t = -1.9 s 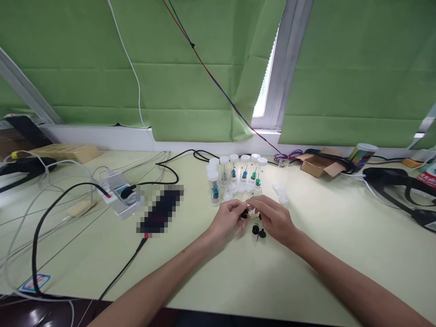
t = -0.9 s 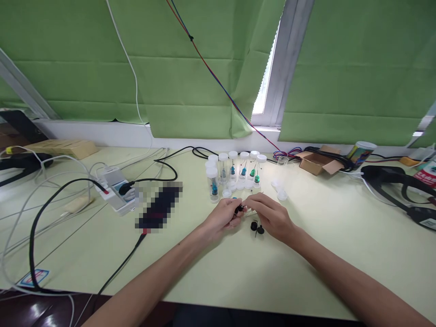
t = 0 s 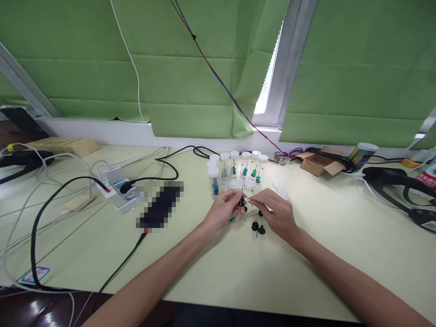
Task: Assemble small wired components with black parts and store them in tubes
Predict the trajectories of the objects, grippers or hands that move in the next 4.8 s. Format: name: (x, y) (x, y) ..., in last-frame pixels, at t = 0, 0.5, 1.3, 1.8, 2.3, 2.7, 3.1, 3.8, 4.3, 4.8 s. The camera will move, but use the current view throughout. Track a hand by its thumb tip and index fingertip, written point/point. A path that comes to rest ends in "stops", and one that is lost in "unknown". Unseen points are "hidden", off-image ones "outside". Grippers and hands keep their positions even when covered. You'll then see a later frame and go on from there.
thin white stick tool: (259, 203) (259, 204) (258, 201) (256, 199) (253, 199) stops
right hand: (256, 201)/(249, 203) (255, 203)/(246, 202) (257, 199)/(249, 200) (254, 199)/(250, 201) (257, 195)/(250, 198) (258, 194)/(252, 197) (258, 193)/(255, 200) (260, 188)/(256, 203) stops

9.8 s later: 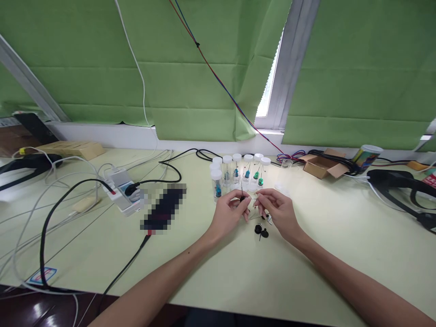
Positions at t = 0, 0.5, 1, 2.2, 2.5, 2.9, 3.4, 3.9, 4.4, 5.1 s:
right hand: (259, 196)/(257, 196) (260, 195)/(259, 200) (260, 195)/(259, 205) (260, 197)/(257, 195) stops

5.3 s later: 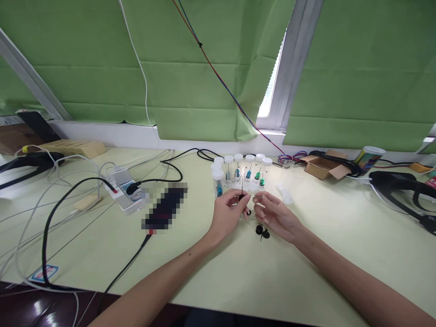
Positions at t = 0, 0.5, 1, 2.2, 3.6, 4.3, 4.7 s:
right hand: (263, 197)/(258, 197) (265, 195)/(261, 200) (265, 195)/(261, 201) (261, 196)/(260, 196) (262, 195)/(262, 205) (260, 198)/(255, 198) (262, 196)/(257, 202)

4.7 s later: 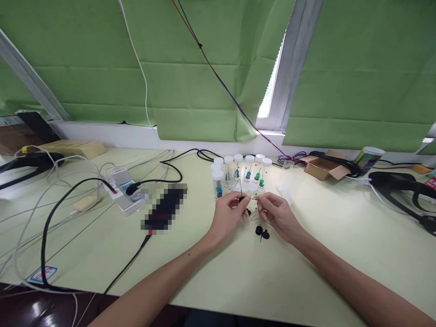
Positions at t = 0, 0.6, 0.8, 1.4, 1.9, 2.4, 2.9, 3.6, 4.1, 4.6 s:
right hand: (262, 196)/(257, 202) (264, 193)/(260, 206) (265, 193)/(260, 206) (261, 197)/(259, 192) (260, 197)/(260, 199) (260, 197)/(263, 208) (260, 196)/(262, 207) (260, 198)/(258, 201) (262, 195)/(263, 207) (259, 199)/(260, 195)

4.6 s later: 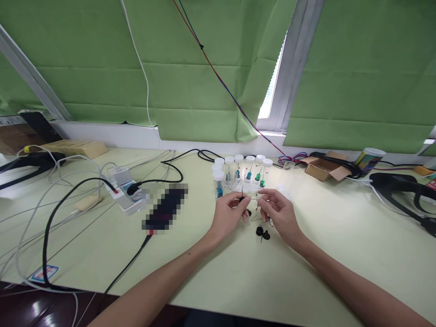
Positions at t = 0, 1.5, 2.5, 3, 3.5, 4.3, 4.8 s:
small black part with thin wire: (242, 198) (243, 199) (245, 201) (245, 200) (243, 207) stops
thin white stick tool: (258, 199) (258, 200) (259, 202) (259, 202) (259, 205) (262, 212) (262, 212)
left hand: (252, 198)/(251, 203) (253, 199)/(252, 200) (256, 202)/(255, 202) (256, 201)/(256, 208) (248, 192)/(252, 204) stops
right hand: (260, 199)/(260, 196) (260, 198)/(264, 207) (260, 198)/(267, 210) (260, 198)/(268, 210) (259, 203)/(266, 215) (258, 209)/(262, 220) (258, 209)/(261, 219)

